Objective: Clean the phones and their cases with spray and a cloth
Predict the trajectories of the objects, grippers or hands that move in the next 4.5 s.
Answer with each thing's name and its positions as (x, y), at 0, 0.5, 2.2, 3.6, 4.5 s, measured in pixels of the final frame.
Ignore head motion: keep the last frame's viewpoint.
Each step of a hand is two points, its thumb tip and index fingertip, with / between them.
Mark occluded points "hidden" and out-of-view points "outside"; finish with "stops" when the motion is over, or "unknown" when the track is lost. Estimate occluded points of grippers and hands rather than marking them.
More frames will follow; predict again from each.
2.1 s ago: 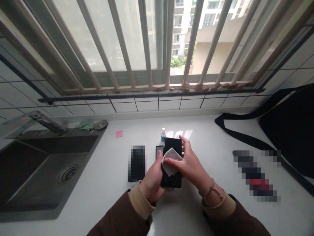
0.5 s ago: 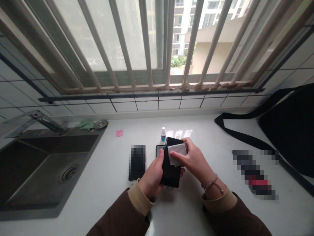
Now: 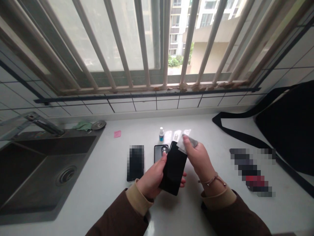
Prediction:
large black smartphone: (174, 168) (170, 163) (168, 161) (164, 164) (167, 166)
black phone case: (161, 160) (161, 160) (161, 160) (161, 160) (167, 167)
gray cleaning cloth: (187, 144) (170, 160) (191, 152) stops
left hand: (166, 152)/(183, 163) (158, 149)/(175, 151) unknown
right hand: (184, 138)/(185, 150) (164, 165)/(173, 163) (172, 148)/(170, 145) (173, 148)/(172, 145) (171, 152)/(170, 154)

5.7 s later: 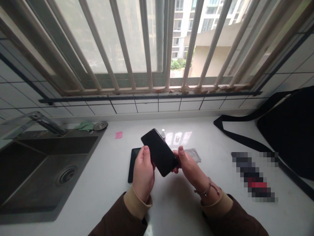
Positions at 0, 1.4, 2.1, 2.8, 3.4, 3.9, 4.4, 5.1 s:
large black smartphone: (160, 152) (159, 147) (173, 173) (175, 176) (176, 178) stops
smartphone in clear case: (135, 165) (135, 165) (135, 165) (137, 164) (160, 168) (170, 170) (169, 180) (155, 159)
right hand: (180, 146)/(169, 165) (165, 163)/(169, 175) (174, 147)/(175, 158) (174, 152)/(176, 154) (175, 149)/(177, 149) (174, 148)/(170, 149) (170, 153)/(164, 154) (166, 159)/(166, 172)

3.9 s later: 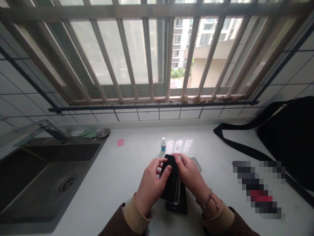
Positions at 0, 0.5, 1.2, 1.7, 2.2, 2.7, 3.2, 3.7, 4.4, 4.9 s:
large black smartphone: (179, 194) (179, 194) (179, 194) (179, 194) (179, 194) (179, 194) (179, 194) (179, 194) (177, 188) (178, 188)
smartphone in clear case: (170, 179) (169, 189) (155, 168) (158, 165) (159, 157) (155, 161) (148, 166) (148, 175) (147, 179) (147, 180)
gray cleaning cloth: (194, 164) (194, 164) (194, 164) (194, 164) (194, 164) (194, 164) (192, 164) (190, 165) (191, 158) (191, 158)
left hand: (169, 167)/(168, 160) (161, 158)/(167, 166) (142, 151)/(148, 155) (142, 153)/(148, 157) (142, 151)/(147, 152) (154, 155)/(147, 154) (154, 156)/(139, 148) (154, 167)/(145, 152) (153, 169)/(147, 161) (153, 168)/(146, 163)
right hand: (175, 156)/(171, 157) (170, 161)/(165, 162) (166, 168)/(167, 181) (170, 162)/(170, 175) (163, 168)/(166, 181) (163, 172)/(164, 169) (185, 153)/(182, 153) (194, 158)/(195, 159) (167, 173)/(172, 163) (173, 155)/(174, 150)

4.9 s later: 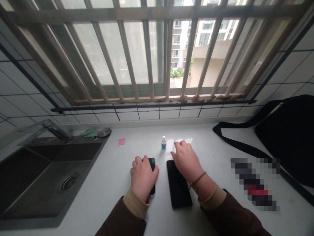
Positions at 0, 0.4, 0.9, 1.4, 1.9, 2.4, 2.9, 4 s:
gray cleaning cloth: (190, 156) (190, 156) (190, 156) (190, 156) (190, 156) (190, 156) (190, 156) (172, 147)
small white spray bottle: (163, 143) (163, 143) (163, 143) (163, 144) (160, 144) (154, 145) stops
clear bottle cap: (176, 144) (176, 143) (163, 137) (163, 140) (159, 139) (154, 140) stops
right hand: (173, 153)/(174, 149) (175, 145)/(175, 142) (163, 136)/(162, 136) (160, 143)/(161, 141) (158, 144)/(158, 137) (156, 147)/(152, 135) (163, 144)/(161, 134) (175, 142)/(172, 139)

